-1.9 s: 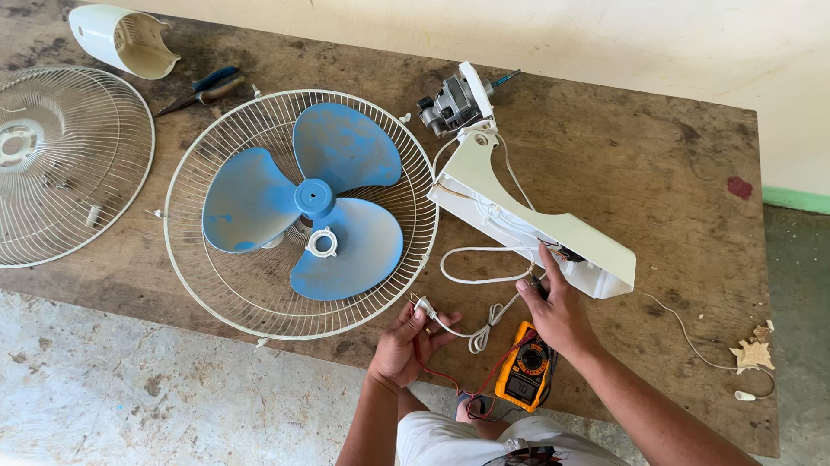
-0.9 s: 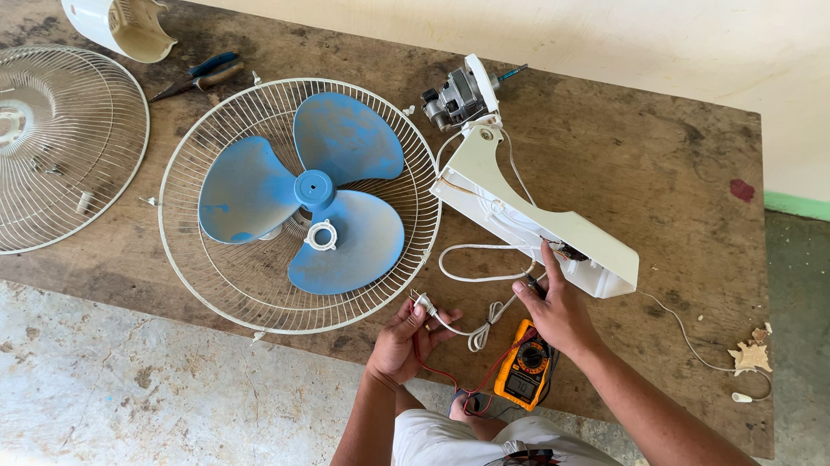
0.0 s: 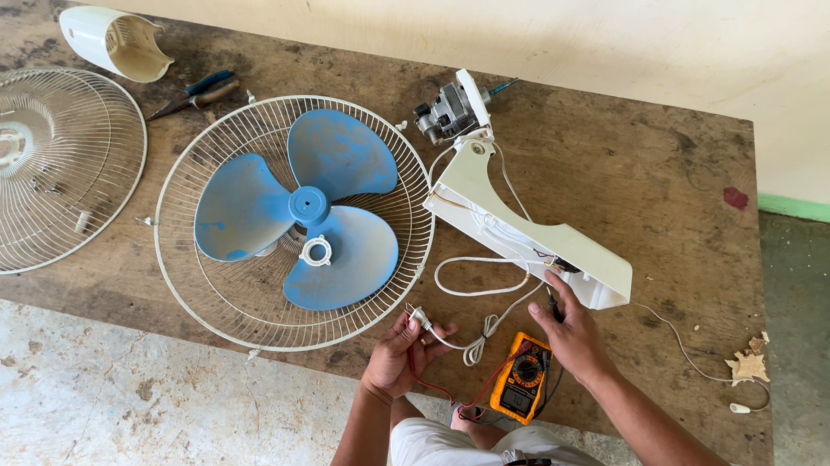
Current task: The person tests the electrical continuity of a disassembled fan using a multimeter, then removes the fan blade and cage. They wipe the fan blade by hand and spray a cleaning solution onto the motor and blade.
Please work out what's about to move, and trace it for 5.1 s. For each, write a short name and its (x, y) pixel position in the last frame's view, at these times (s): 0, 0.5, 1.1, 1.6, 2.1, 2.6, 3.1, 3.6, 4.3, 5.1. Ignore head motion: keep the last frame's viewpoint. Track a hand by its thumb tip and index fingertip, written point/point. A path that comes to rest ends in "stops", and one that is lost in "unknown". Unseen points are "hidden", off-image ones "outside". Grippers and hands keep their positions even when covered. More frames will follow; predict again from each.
black multimeter probe: (555, 306) (562, 296) (578, 302) (584, 287) (587, 279) (582, 283) (582, 285) (584, 310) (550, 313) (555, 312)
red multimeter probe: (410, 334) (410, 334) (409, 337) (408, 339) (411, 331) (429, 299) hidden hidden hidden hidden
white power plug with cord: (420, 317) (421, 317) (421, 318) (420, 320) (424, 318) (441, 289) (461, 342) (454, 344) (457, 313) hidden
left hand: (414, 320)/(424, 322) (414, 320)/(426, 322) (414, 320)/(426, 323) (413, 319)/(427, 322) (420, 320)/(432, 320) (454, 294)/(452, 285) (465, 346)/(463, 335) (450, 349)/(454, 334) (447, 322)/(450, 309) (481, 313)/(483, 299)
right hand: (532, 306)/(548, 273) (539, 300)/(544, 271) (553, 303)/(565, 268) (558, 293)/(558, 265) (560, 276)/(558, 277) (557, 276)/(555, 279) (559, 282)/(555, 281) (564, 305)/(561, 299) (539, 313)/(551, 276) (543, 311)/(552, 273)

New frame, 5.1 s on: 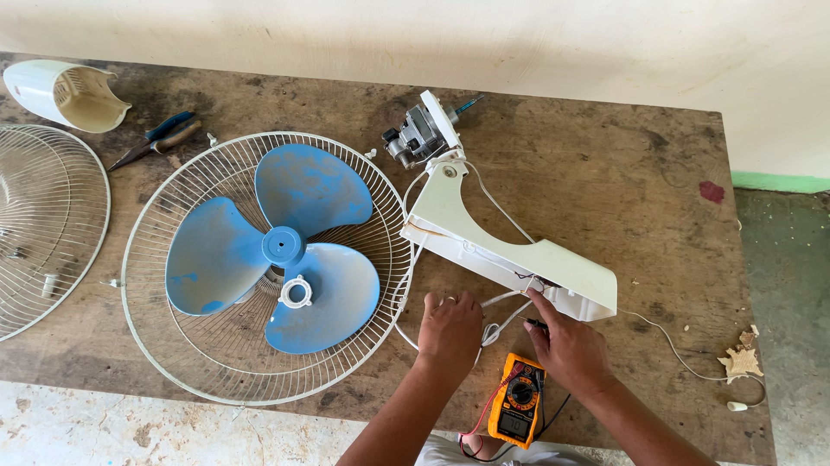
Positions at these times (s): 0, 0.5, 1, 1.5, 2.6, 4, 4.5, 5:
black multimeter probe: (538, 326) (543, 325) (550, 318) (553, 322) (602, 333) (562, 320) (569, 298) (568, 294)
right hand: (527, 326)/(532, 286) (530, 324)/(540, 282) (527, 317)/(540, 282) (533, 320)/(542, 285) (583, 334)/(594, 308) (551, 321)/(558, 295) (570, 305)/(576, 305) (569, 301)/(575, 299)

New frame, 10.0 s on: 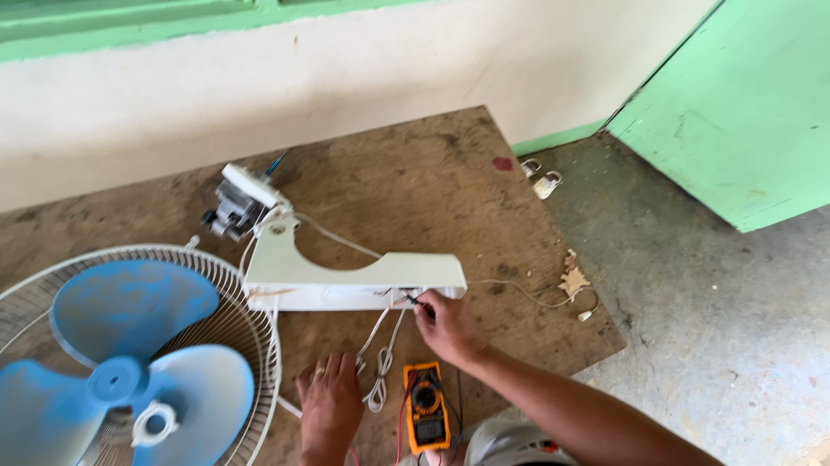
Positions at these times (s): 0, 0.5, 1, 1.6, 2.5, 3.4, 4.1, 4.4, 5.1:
black multimeter probe: (416, 302) (448, 326) (452, 321) (479, 301) (512, 293) (400, 316) (397, 331) (405, 331) (403, 317)
red multimeter probe: hidden hidden hidden hidden hidden hidden hidden (362, 329) (359, 312)
white power plug with cord: (359, 362) (352, 364) (351, 366) (346, 367) (359, 377) (365, 397) (371, 340) (365, 316) (363, 301)
white fan base with motor: (351, 277) (351, 277) (351, 277) (351, 277) (351, 277) (351, 277) (346, 301) (353, 295) (354, 283)
left hand: (353, 373)/(353, 368) (346, 375)/(346, 372) (350, 381)/(341, 364) (347, 382)/(336, 365) (360, 382)/(351, 377) (359, 408)/(353, 386) (375, 345)/(363, 333) (371, 326)/(360, 309) (369, 303)/(357, 286)
right hand: (416, 311)/(419, 310) (444, 328)/(445, 319) (451, 325)/(451, 321) (477, 314)/(470, 308) (498, 288)/(491, 279) (379, 312)/(376, 309) (381, 329)/(378, 319) (387, 329)/(383, 322) (388, 310)/(377, 308)

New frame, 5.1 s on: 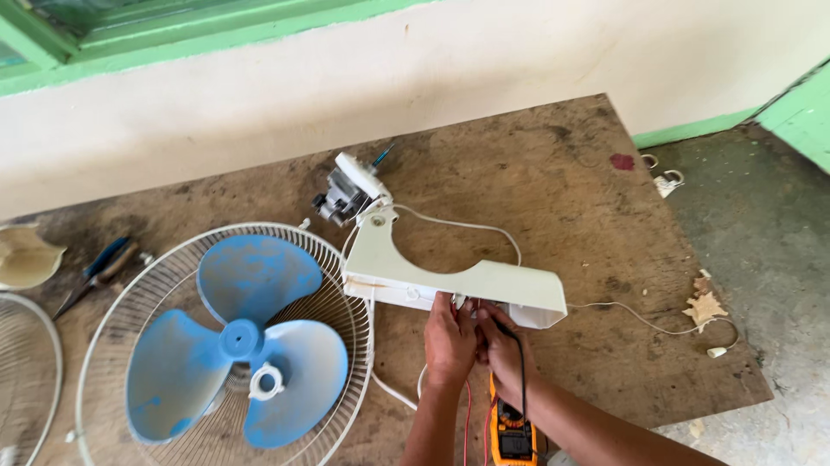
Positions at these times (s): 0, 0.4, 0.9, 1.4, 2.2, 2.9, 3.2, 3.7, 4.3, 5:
black multimeter probe: (497, 322) (497, 319) (498, 322) (495, 325) (499, 335) (510, 338) (502, 318) (504, 332) (502, 332) (503, 323)
right hand: (483, 312)/(470, 308) (482, 309)/(472, 317) (480, 310)/(473, 309) (477, 311)/(467, 312) (486, 330)/(481, 312) (500, 335)/(490, 328) (497, 330)/(491, 325) (501, 333)/(485, 324) (491, 331)/(484, 328) (491, 321)/(488, 323)

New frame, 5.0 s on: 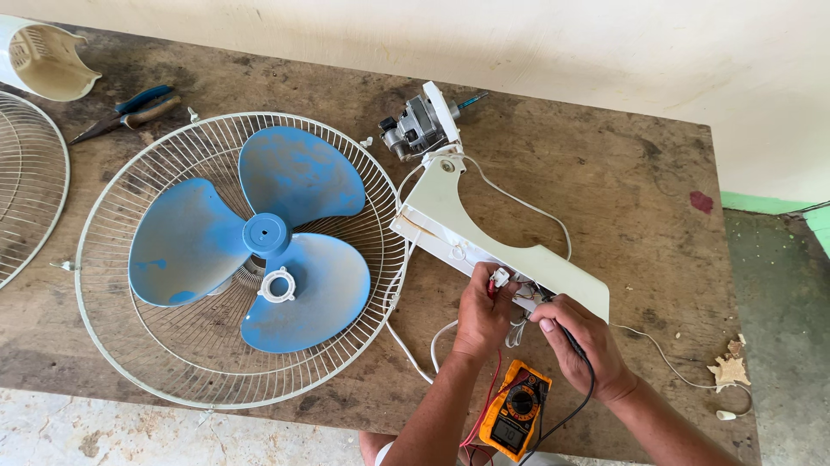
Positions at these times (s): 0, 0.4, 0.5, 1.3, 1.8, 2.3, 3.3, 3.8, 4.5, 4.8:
black multimeter probe: (558, 324) (536, 328) (534, 326) (532, 312) (528, 310) (526, 316) (515, 316) (509, 310) (526, 305) (530, 310)
red multimeter probe: (492, 287) (485, 284) (482, 284) (484, 285) (477, 289) (476, 286) (469, 287) (467, 286) (472, 296) (477, 302)
white power plug with cord: (499, 277) (494, 273) (491, 273) (495, 277) (488, 280) (485, 276) (479, 280) (477, 277) (482, 287) (487, 292)
white fan base with motor: (498, 251) (499, 254) (499, 254) (504, 253) (504, 254) (506, 259) (505, 267) (504, 267) (511, 269) (513, 273)
left hand: (515, 284)/(508, 273) (510, 280)/(505, 269) (509, 280)/(503, 268) (521, 287)/(510, 274) (510, 281)/(501, 273) (503, 276)/(496, 272) (498, 286)/(492, 271) (498, 285)/(491, 275) (502, 296)/(496, 285) (508, 304)/(500, 288)
right hand: (545, 317)/(539, 318) (526, 334)/(523, 327) (525, 336)/(522, 327) (529, 337)/(523, 318) (531, 340)/(523, 323) (533, 346)/(525, 335) (521, 346)/(519, 324) (527, 347)/(514, 328) (532, 330)/(530, 328) (537, 327)/(539, 321)

